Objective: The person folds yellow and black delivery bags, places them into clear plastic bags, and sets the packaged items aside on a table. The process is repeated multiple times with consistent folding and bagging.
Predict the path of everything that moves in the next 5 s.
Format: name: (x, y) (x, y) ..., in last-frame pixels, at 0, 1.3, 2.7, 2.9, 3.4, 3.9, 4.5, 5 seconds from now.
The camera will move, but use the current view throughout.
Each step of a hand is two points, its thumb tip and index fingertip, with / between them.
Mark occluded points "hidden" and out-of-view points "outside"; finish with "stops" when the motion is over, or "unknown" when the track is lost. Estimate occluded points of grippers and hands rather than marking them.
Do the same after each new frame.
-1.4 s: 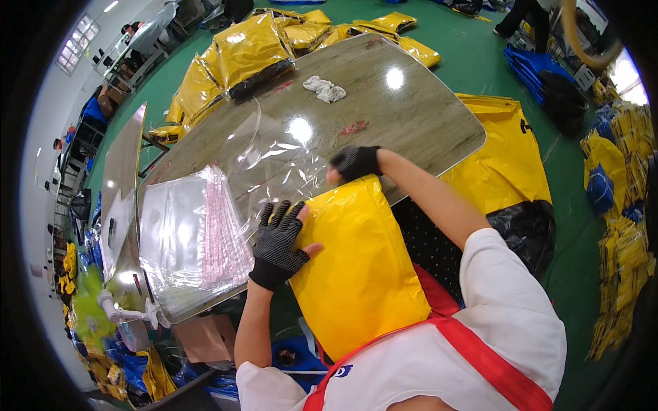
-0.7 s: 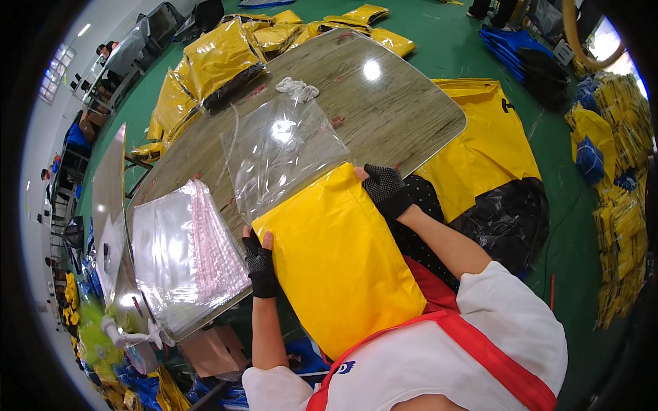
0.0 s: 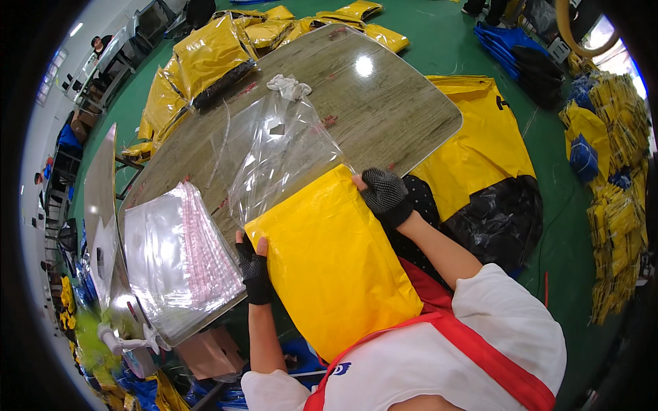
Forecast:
folded yellow delivery bag: (332, 259) (341, 258) (353, 259) (343, 267) (364, 266) (343, 270) (347, 268) (353, 260)
clear plastic bag: (288, 159) (302, 177) (316, 168) (319, 179) (347, 201) (331, 220) (342, 246) (349, 250)
left hand: (261, 239)/(243, 228) (291, 267)/(306, 254) (297, 265)/(299, 240) (283, 245)/(275, 220) (333, 315)/(326, 283) (285, 273)/(288, 254) (294, 271)/(290, 247) (322, 300)/(323, 280)
right hand: (355, 182)/(360, 183) (385, 203)/(379, 198) (425, 247)/(400, 214) (395, 288)/(379, 252) (437, 263)/(397, 217) (394, 287)/(374, 249) (398, 258)/(384, 222) (403, 295)/(391, 273)

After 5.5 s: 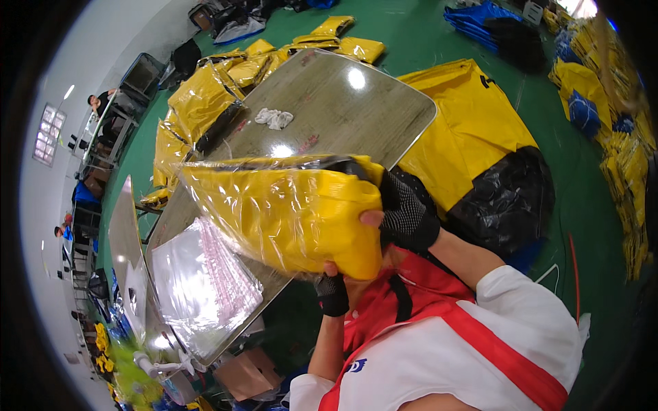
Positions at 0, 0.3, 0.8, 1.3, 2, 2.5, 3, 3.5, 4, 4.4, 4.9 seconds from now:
folded yellow delivery bag: (293, 214) (282, 202) (282, 204) (289, 189) (299, 166) (292, 200) (279, 151) (330, 183) (294, 224) (350, 243) (352, 247)
clear plastic bag: (278, 214) (272, 203) (272, 204) (280, 188) (291, 166) (287, 200) (276, 149) (330, 187) (294, 224) (346, 238) (345, 237)
left hand: (332, 266)/(324, 258) (349, 247)/(349, 247) (319, 219)/(317, 158) (396, 236)/(362, 174) (350, 254)/(310, 209) (381, 184)/(356, 163) (408, 252)/(402, 237) (294, 226)/(235, 191) (121, 312)/(130, 255) (240, 205)/(252, 208) (316, 209)/(307, 193)
right hand: (362, 223)/(356, 167) (339, 215)/(345, 161) (332, 231)/(343, 177) (359, 197)/(356, 171) (352, 177)/(360, 127) (363, 190)/(367, 173) (363, 141)/(365, 120) (379, 129)/(374, 110) (366, 83)/(342, 81) (312, 136)/(320, 140) (317, 203)/(325, 201)

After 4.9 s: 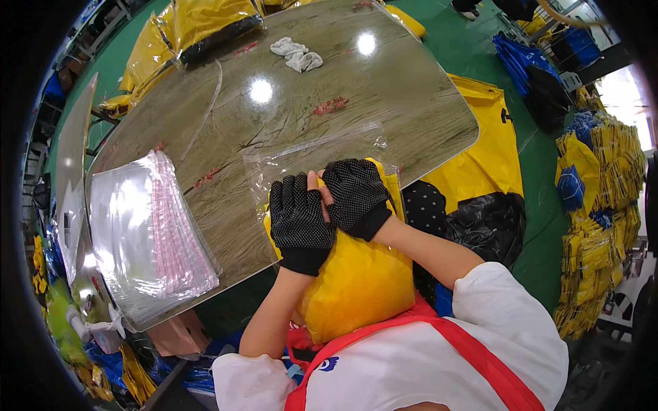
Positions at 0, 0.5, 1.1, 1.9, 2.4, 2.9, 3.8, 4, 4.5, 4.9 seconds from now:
folded yellow delivery bag: (350, 257) (336, 246) (337, 245) (322, 224) (337, 245) (355, 256) (206, 185) outside outside hidden
clear plastic bag: (344, 241) (334, 238) (336, 237) (320, 220) (337, 242) (355, 256) (202, 180) outside outside hidden
yellow and black delivery bag: (485, 173) (485, 173) (485, 173) (485, 173) (485, 173) (485, 173) (480, 177) (462, 169) (456, 156) (475, 143)
thin adhesive backing strip: hidden hidden (252, 170) (418, 86) (438, 98) (471, 123) hidden hidden hidden hidden
left hand: (317, 196)/(315, 173) (254, 169)/(240, 169) (249, 169)/(255, 168) (181, 166)/(197, 156) (109, 279)/(123, 247) (193, 306)/(203, 287) (118, 168)/(99, 109) (187, 87)/(165, 45) (315, 151)/(303, 121) (144, 52)/(205, 59)
right hand: (320, 188)/(328, 186) (295, 171)/(305, 169) (251, 162)/(253, 155) (388, 90)/(368, 98) (539, 150)/(492, 148) (485, 211)/(474, 207) (449, 177)/(448, 177) (392, 166)/(403, 159) (475, 142)/(470, 135) (332, 250)/(314, 217)

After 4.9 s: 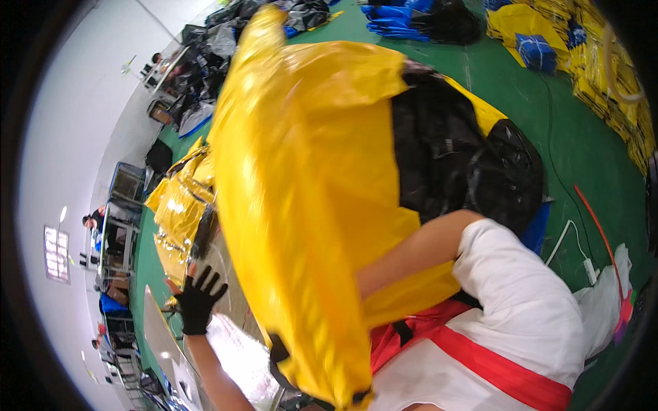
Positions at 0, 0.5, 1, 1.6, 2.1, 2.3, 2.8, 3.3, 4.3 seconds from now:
yellow and black delivery bag: (344, 185) (295, 276) (289, 267) (271, 279) (275, 289) (257, 301) (307, 285) (308, 290) (318, 303)
left hand: (166, 285)/(194, 268) (220, 384)/(203, 374) (322, 312)/(300, 290) (241, 314)/(228, 309) (226, 347)/(210, 348) (210, 368)/(205, 370) (304, 297)/(293, 286) (294, 309)/(287, 303) outside
right hand: (303, 322)/(282, 311) (336, 389)/(325, 387) (241, 149)/(241, 136) (392, 213)/(365, 173) (371, 227)/(356, 197) (321, 124)/(307, 111) (370, 243)/(353, 238) (349, 323)/(336, 322) (383, 318)/(368, 315)

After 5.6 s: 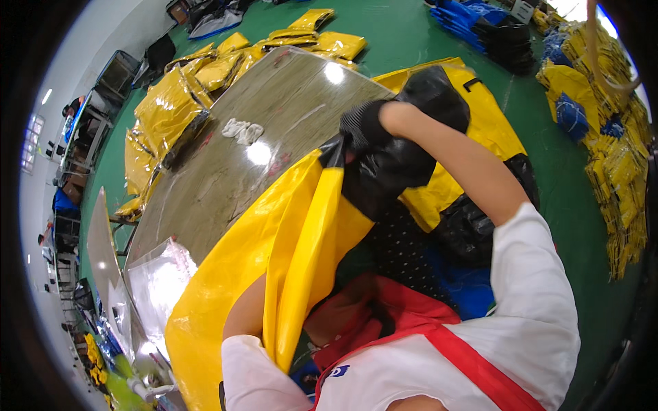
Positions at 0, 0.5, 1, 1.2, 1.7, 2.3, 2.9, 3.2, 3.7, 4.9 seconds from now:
yellow and black delivery bag: (308, 221) (272, 256) (266, 260) (263, 262) (255, 264) (247, 272) (258, 275) (262, 276) (276, 259) (304, 215)
left hand: (369, 234)/(375, 208) (209, 374)/(211, 358) (243, 379)/(232, 376) (221, 379)/(213, 375) (199, 351)/(193, 361) (184, 381)/(187, 375) (166, 339)/(155, 326) (163, 341)/(174, 336) (174, 328)/(153, 327) (346, 194)/(331, 166)
right hand: (357, 165)/(356, 147) (350, 158)/(343, 147) (347, 149)/(351, 137) (349, 140)/(356, 129) (358, 138)/(354, 124) (356, 139)/(364, 128) (352, 146)/(361, 133) (355, 147)/(363, 134) (341, 161)/(345, 144) (370, 116)/(364, 110)

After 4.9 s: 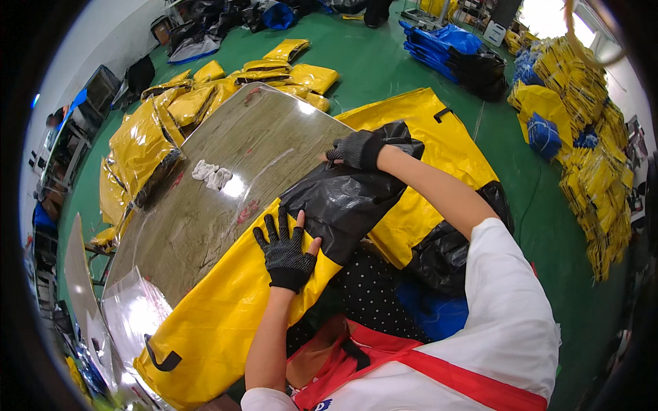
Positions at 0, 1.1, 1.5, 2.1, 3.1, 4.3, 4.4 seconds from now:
yellow and black delivery bag: (272, 262) (236, 301) (220, 319) (223, 324) (221, 333) (254, 284) (250, 286)
left hand: (314, 241)/(298, 213) (315, 251)/(297, 222) (313, 282)/(299, 255) (237, 295)/(208, 278) (187, 405)/(182, 408) (248, 233)/(231, 214) (252, 234)/(237, 215)
right hand: (337, 160)/(331, 152) (304, 262)/(286, 241) (275, 307)/(242, 301) (403, 285)/(401, 265) (233, 328)/(216, 299) (298, 341)/(287, 335) (287, 303)/(282, 293)

